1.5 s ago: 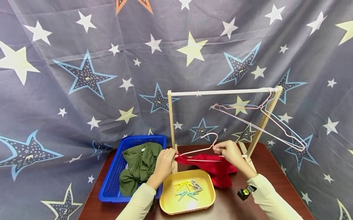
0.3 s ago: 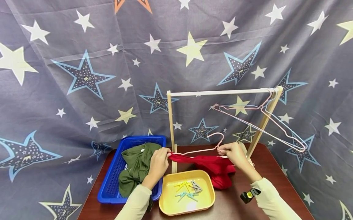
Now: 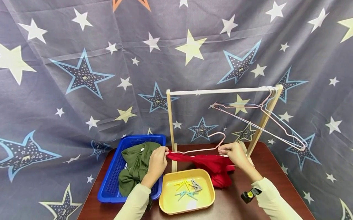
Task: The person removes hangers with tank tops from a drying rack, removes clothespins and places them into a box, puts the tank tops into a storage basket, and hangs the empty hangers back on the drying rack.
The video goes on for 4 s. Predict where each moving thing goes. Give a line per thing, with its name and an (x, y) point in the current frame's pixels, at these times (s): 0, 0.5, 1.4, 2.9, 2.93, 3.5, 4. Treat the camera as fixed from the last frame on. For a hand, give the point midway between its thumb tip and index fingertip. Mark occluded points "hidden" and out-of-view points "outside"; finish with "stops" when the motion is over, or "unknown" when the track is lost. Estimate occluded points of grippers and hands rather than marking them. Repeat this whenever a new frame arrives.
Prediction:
pink wire hanger: (215, 151) (216, 149) (220, 153) (216, 140) stops
left hand: (164, 150) (160, 149) (164, 144) (191, 158) (192, 158) (192, 160) (189, 162)
right hand: (215, 150) (217, 148) (218, 148) (207, 140) stops

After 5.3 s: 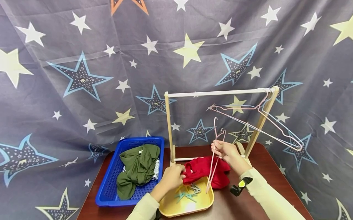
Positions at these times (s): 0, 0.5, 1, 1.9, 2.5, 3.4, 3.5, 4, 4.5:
red tank top: (206, 169) (206, 169) (210, 168) (209, 161) (201, 155) (189, 135) (187, 133) (175, 122) (155, 113)
pink wire hanger: (216, 153) (218, 155) (226, 144) (234, 135) (226, 142) (225, 150) (225, 150) (224, 151) (224, 152)
left hand: (180, 174) (181, 166) (185, 156) (186, 136) (178, 120) (167, 92) (165, 89) (150, 72) (125, 51)
right hand: (208, 142) (214, 148) (227, 141) (234, 131) (227, 138) (226, 146) (226, 146) (225, 148) (224, 149)

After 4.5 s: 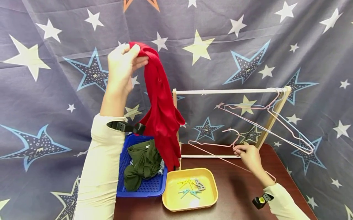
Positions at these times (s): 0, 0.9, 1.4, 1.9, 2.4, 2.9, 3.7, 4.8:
red tank top: (163, 110) (134, 102) (136, 124) (141, 139) (147, 151) (147, 161) (152, 169) hidden
left hand: (136, 49) (90, 28) (108, 62) (122, 89) (128, 116) (126, 141) (148, 157) unknown

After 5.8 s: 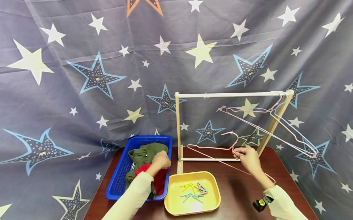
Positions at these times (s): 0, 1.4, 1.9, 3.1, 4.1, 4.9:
red tank top: (157, 178) (145, 173) stops
pink wire hanger: (230, 155) (263, 118) (265, 121) (261, 119) (259, 119) hidden
right hand: (230, 151) (264, 111) (266, 116) (261, 117) (259, 117) unknown

